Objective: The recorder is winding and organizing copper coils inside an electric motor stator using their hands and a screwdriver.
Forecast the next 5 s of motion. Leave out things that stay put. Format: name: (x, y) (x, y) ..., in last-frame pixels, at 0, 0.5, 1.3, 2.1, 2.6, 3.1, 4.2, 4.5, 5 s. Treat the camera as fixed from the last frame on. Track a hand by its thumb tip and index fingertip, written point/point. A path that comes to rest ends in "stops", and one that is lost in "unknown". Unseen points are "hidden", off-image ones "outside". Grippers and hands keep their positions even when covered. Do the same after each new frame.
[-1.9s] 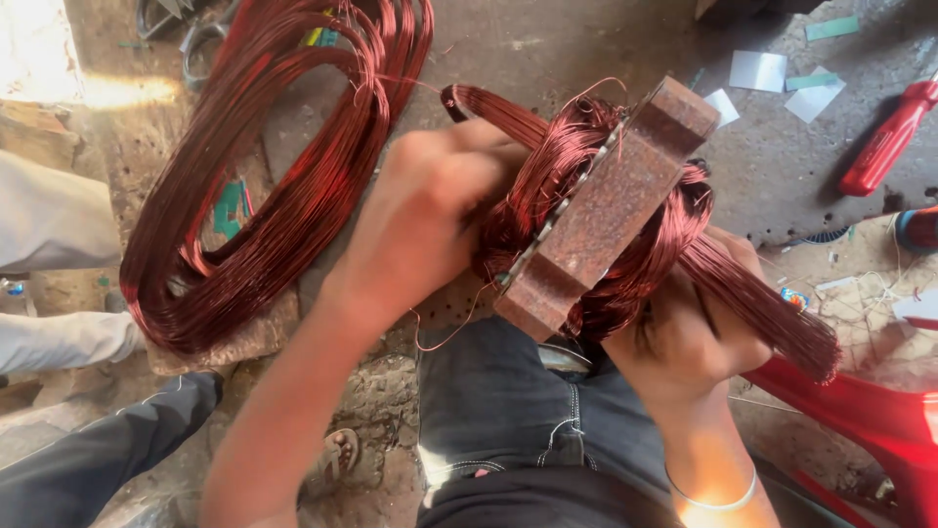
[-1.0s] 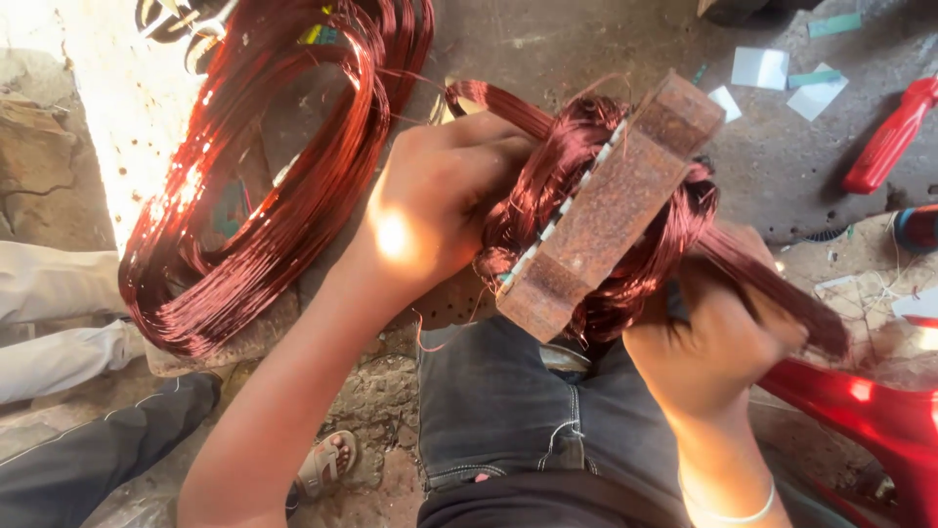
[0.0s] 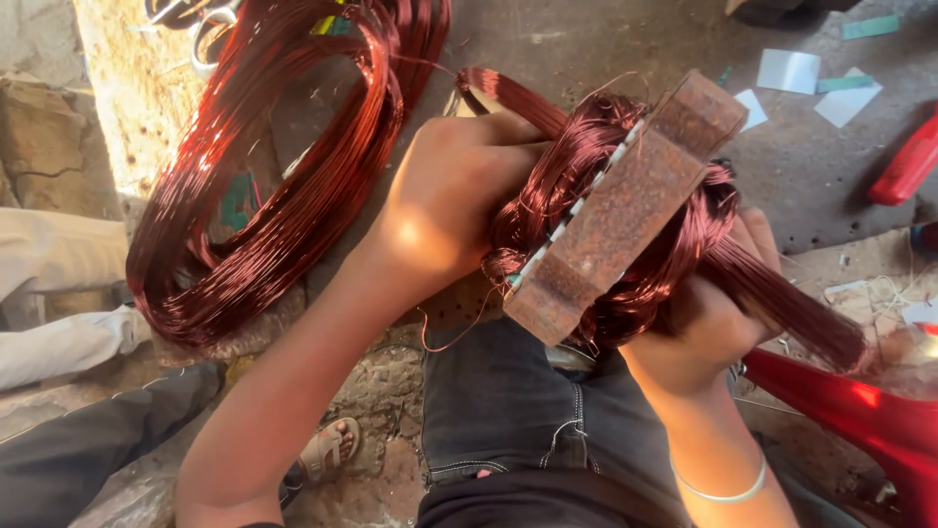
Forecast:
rusty motor stator with copper windings: (621, 208) (634, 213) (624, 205) (641, 249) (675, 248) (656, 240) (646, 245) (652, 247) (637, 254)
small copper wire coil loop: (774, 298) (769, 304) (763, 285) (734, 298) (683, 431) (680, 431) (662, 397) (664, 388) (646, 387)
left hand: (517, 193)/(558, 155) (522, 189)/(560, 158) (513, 183)/(558, 158) (562, 364)/(550, 255) (796, 173)/(684, 222) (574, 163)/(637, 136) (542, 179)/(580, 167) (557, 199)/(603, 186) (546, 217)/(571, 202)
right hand: (604, 237)/(647, 218) (626, 261)/(648, 252) (604, 246)/(648, 225) (725, 309)/(801, 251) (672, 331)/(725, 332) (673, 326)/(719, 335) (699, 343)/(697, 319) (694, 326)/(686, 309) (674, 346)/(673, 311)

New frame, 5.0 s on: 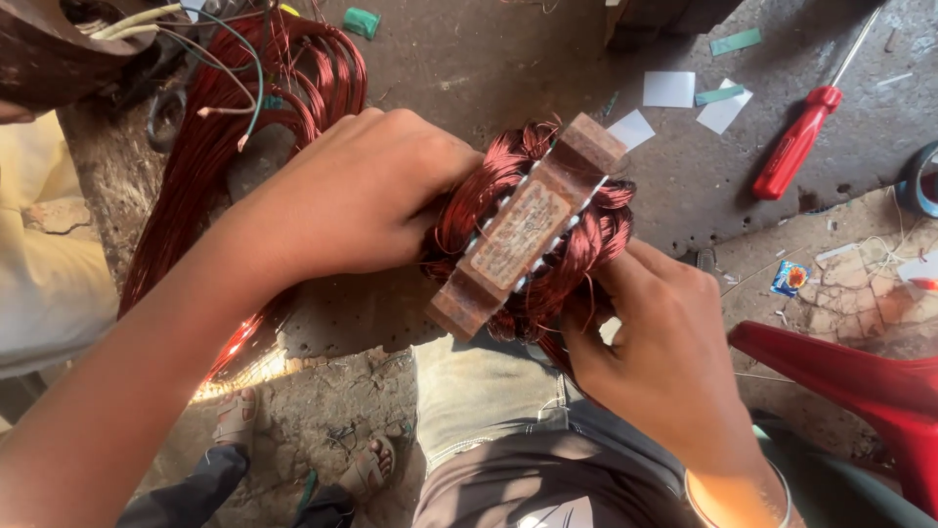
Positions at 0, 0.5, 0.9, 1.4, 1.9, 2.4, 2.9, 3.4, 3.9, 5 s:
rusty motor stator with copper windings: (528, 229) (524, 239) (537, 240) (536, 239) (534, 246) (537, 251) (528, 247) (539, 265) (545, 244) (537, 229)
small copper wire coil loop: (554, 349) (552, 357) (553, 354) hidden hidden hidden hidden (519, 402) (532, 404) (557, 384)
left hand: (442, 210)/(461, 193) (441, 207)/(451, 191) (455, 210)/(476, 195) (450, 206)/(471, 184) (453, 211)/(471, 189) (458, 212)/(484, 191) (475, 212)/(481, 191) (470, 221)/(502, 207) (488, 216)/(511, 180) (462, 185)/(507, 169)
right hand: (578, 308)/(569, 276) (570, 320)/(578, 293) (572, 314)/(578, 283) (556, 324)/(572, 277) (554, 329)/(563, 287) (559, 340)/(571, 302) (548, 343)/(553, 315) (540, 347)/(544, 333) (558, 332)/(559, 333) (623, 320)/(612, 288)

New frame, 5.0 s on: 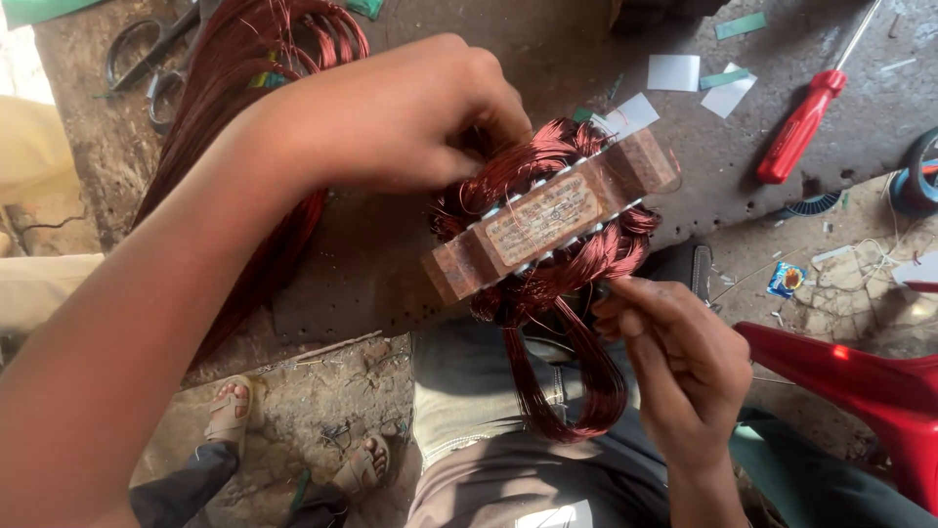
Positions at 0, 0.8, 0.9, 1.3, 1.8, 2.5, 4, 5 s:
rusty motor stator with copper windings: (548, 219) (542, 222) (542, 222) (542, 222) (542, 222) (559, 222) (570, 221) (583, 216)
small copper wire coil loop: (563, 374) (554, 380) (554, 380) (554, 380) (554, 380) (525, 388) (520, 386) (536, 380)
white insulation paper piece: (632, 116) (658, 209) (674, 260) (602, 522) (545, 485) hidden hidden hidden
left hand: (475, 172)/(520, 157) (244, 305)/(230, 295) (299, 386)/(289, 368) (583, 507)/(578, 486) (541, 505)/(545, 471) (472, 239)/(511, 144) (480, 216)/(510, 196) (489, 202)/(498, 191)
right hand: (631, 313)/(622, 281) (642, 260)/(652, 225) (668, 271)/(668, 258) (623, 503)/(627, 457) (583, 481)/(595, 446) (546, 303)/(550, 279) (518, 293)/(542, 281) (551, 294)/(563, 285)

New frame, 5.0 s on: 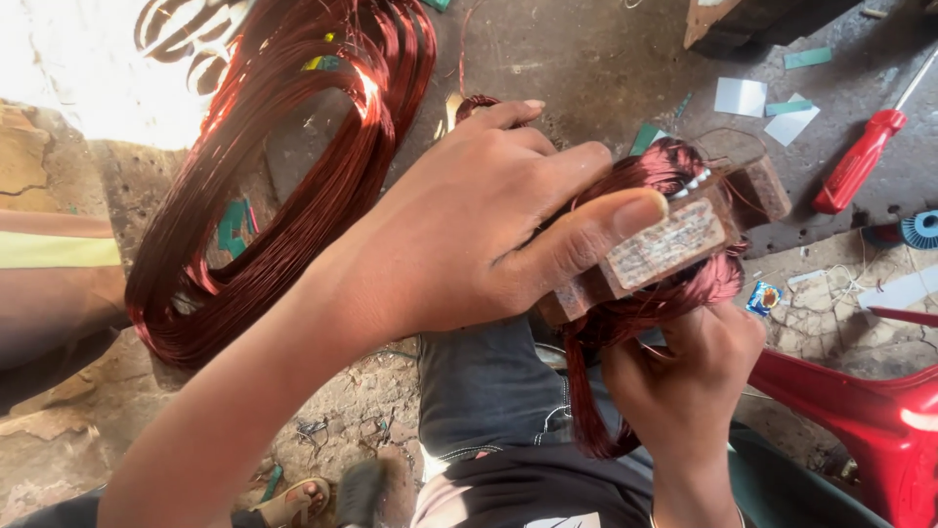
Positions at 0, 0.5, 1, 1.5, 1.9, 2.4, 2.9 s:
small copper wire coil loop: (589, 403) (589, 407) (603, 419) (609, 424) (615, 424) (610, 416) (608, 415)
left hand: (634, 227)/(598, 211) (650, 221)/(593, 214) (867, 252)/(784, 177) (894, 246)/(816, 155) (901, 252)/(801, 182) (887, 233)/(789, 187) (888, 235)/(778, 187)
right hand: (612, 316)/(627, 308) (618, 326)/(625, 305) (623, 318)/(637, 321) (640, 324)/(638, 314) (649, 314)/(643, 311) (649, 304)/(646, 309) (630, 303)/(608, 288)

